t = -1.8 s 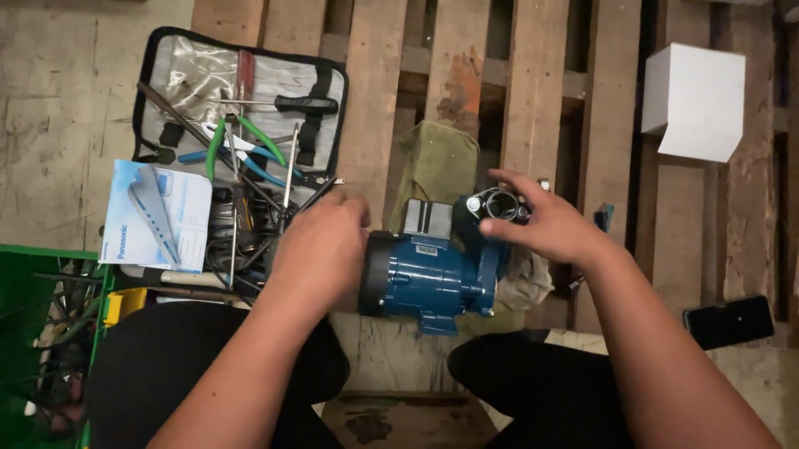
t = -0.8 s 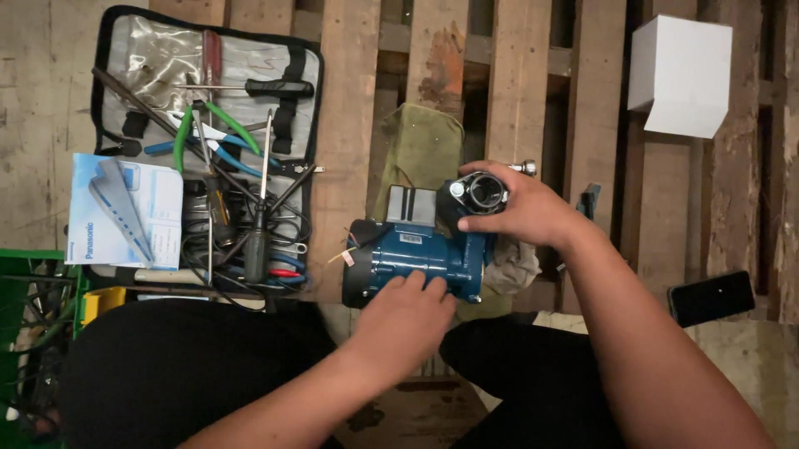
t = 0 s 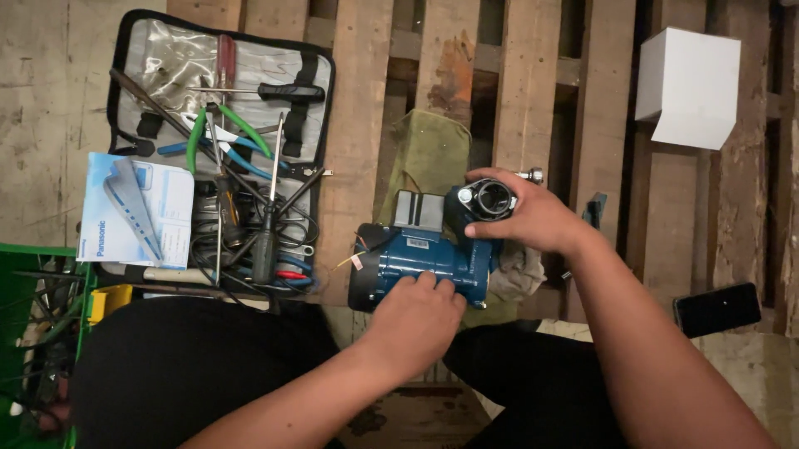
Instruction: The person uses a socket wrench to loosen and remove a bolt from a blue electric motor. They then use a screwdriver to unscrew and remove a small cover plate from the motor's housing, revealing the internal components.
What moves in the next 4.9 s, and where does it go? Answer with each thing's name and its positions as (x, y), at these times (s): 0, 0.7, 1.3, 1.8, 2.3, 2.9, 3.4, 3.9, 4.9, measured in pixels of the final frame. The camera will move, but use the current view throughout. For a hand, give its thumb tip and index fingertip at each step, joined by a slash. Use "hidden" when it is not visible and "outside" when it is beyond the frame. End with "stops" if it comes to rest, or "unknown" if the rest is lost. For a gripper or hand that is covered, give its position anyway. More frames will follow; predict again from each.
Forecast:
blue electric pump motor: (422, 258) (427, 258) (428, 264) (438, 268) (428, 186) (419, 210) (437, 199) (453, 201) (452, 200)
left hand: (443, 312)/(447, 311) (496, 246)/(475, 170) (504, 231)/(492, 186) (471, 310)/(467, 242) (407, 274)/(451, 223) (368, 299)/(394, 272) (441, 294)/(463, 252) (476, 295)/(503, 243) (191, 218)/(195, 210)
right hand: (470, 234)/(469, 179) (484, 230)/(483, 193) (513, 218)/(484, 194) (466, 187)/(453, 198) (509, 168)/(498, 165) (456, 233)/(459, 200) (478, 158)/(472, 152) (490, 143)/(479, 141) (561, 129)/(529, 147)

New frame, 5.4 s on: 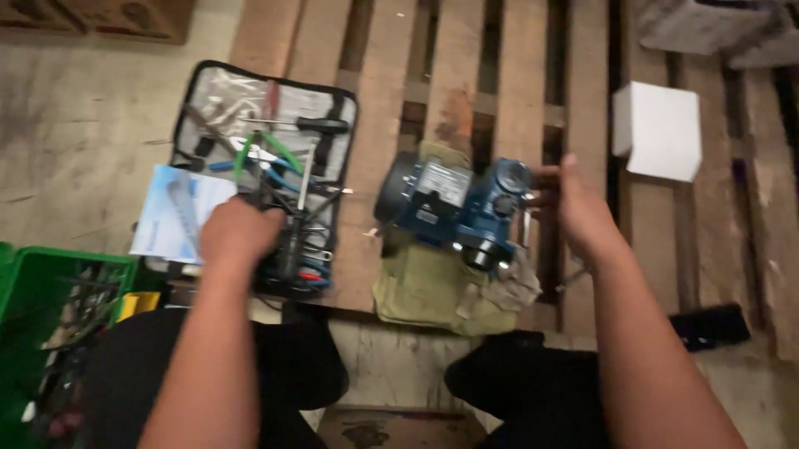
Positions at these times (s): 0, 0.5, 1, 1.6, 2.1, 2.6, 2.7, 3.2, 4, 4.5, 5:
black and yellow handled screwdriver: (265, 200) (481, 271) (540, 251) (532, 244) (529, 240) (523, 230) (523, 230) (545, 221) (548, 242) (515, 261) (502, 262)
left hand: (278, 214)/(248, 219) (478, 299)/(464, 246) (515, 245)/(479, 174) (515, 251)/(490, 164) (511, 273)/(510, 180) (510, 283)/(471, 211) (511, 284)/(468, 217) (522, 273)/(472, 229) (521, 270)/(472, 215) (469, 292)/(458, 237) (476, 274)/(457, 228)
right hand: (569, 157)/(525, 177) (502, 301)/(490, 269) (544, 272)/(541, 256) (558, 258)/(537, 239) (535, 255)/(524, 220) (526, 250)/(516, 214) (524, 251)/(516, 215) (541, 234)/(525, 211) (553, 257)/(537, 223) (520, 287)/(513, 242) (498, 295)/(503, 248)

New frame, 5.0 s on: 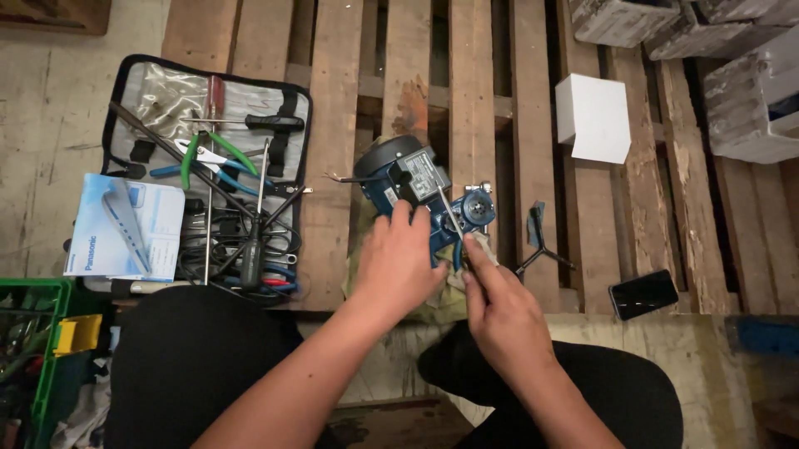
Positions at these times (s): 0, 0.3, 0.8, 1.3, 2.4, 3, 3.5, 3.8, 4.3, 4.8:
black and yellow handled screwdriver: (468, 249) (470, 245) (553, 167) (467, 273) (441, 272) (434, 266) (483, 249) (529, 240) (442, 277) (429, 265)
left hand: (445, 263)/(423, 219) (440, 261)/(425, 224) (435, 272)/(427, 220) (440, 283)/(425, 218) (421, 217)/(413, 222) (418, 213)/(411, 218) (422, 220)/(410, 219) (425, 227)/(409, 214) (403, 212)/(408, 217) (403, 213)/(407, 216)
right hand: (467, 281)/(469, 236) (470, 279)/(467, 230) (550, 199)/(530, 146) (467, 290)/(469, 259) (438, 285)/(443, 262) (439, 273)/(451, 255) (497, 265)/(483, 239) (547, 246)/(528, 222) (433, 297)/(457, 259) (413, 280)/(437, 251)

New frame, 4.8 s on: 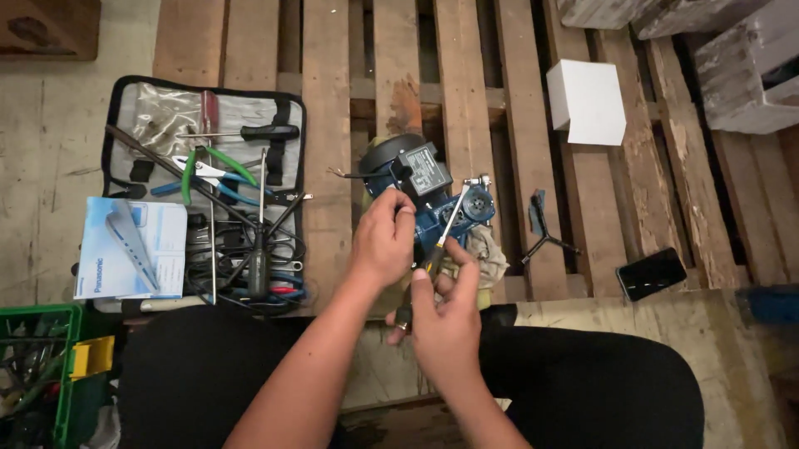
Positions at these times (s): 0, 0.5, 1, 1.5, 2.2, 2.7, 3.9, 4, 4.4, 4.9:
black and yellow handled screwdriver: (434, 258) (479, 255) (545, 214) (455, 263) (497, 226) (505, 225) (455, 257) (454, 255) (461, 260) (511, 223)
right hand: (420, 274)/(442, 244) (483, 286)/(476, 237) (557, 240)/(550, 194) (453, 283)/(458, 251) (511, 236)/(506, 223) (522, 219)/(523, 219) (460, 268)/(439, 272) (458, 269)/(442, 276) (462, 274)/(453, 278) (535, 225)/(528, 220)

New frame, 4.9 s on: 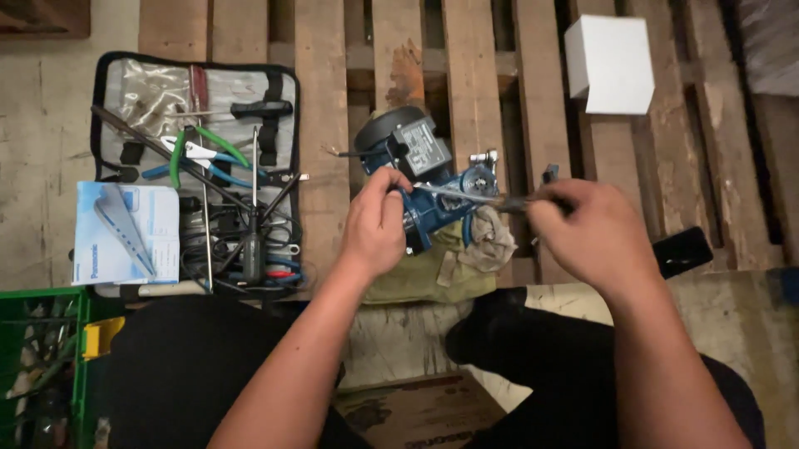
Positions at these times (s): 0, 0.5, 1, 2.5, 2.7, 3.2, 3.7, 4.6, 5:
black and yellow handled screwdriver: (514, 205) (458, 244) (434, 248) (531, 203) (460, 242) (439, 244) (499, 205) (441, 241) (444, 242)
right hand: (540, 208)/(534, 201) (454, 263)/(438, 274) (426, 263)/(423, 275) (551, 212)/(520, 245) (454, 266)/(439, 278) (433, 260)/(433, 280) (517, 216)/(522, 209) (433, 263)/(416, 286) (443, 261)/(430, 276)

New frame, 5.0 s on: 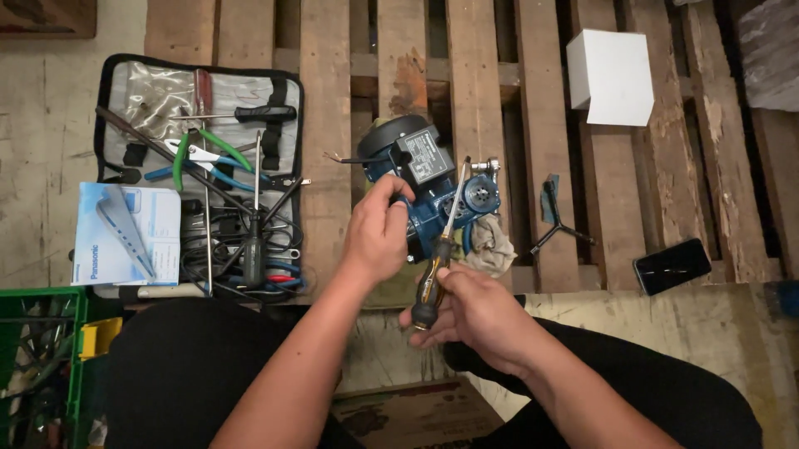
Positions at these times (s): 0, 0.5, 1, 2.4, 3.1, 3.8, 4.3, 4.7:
black and yellow handled screwdriver: (442, 253) (505, 225) (471, 242) (434, 252) (552, 215) (508, 172) (499, 168) (499, 171)
left hand: (398, 204)/(410, 201) (399, 207)/(410, 198) (396, 204)/(409, 201) (400, 203)/(411, 200) (399, 208)/(409, 199) (465, 220)/(448, 197) (460, 222)/(451, 197) (457, 222)/(459, 199)
right hand: (441, 272)/(428, 287) (539, 225)/(533, 257) (478, 259)/(455, 283) (427, 271)/(417, 288) (575, 227)/(562, 242) (494, 209)/(508, 202) stops

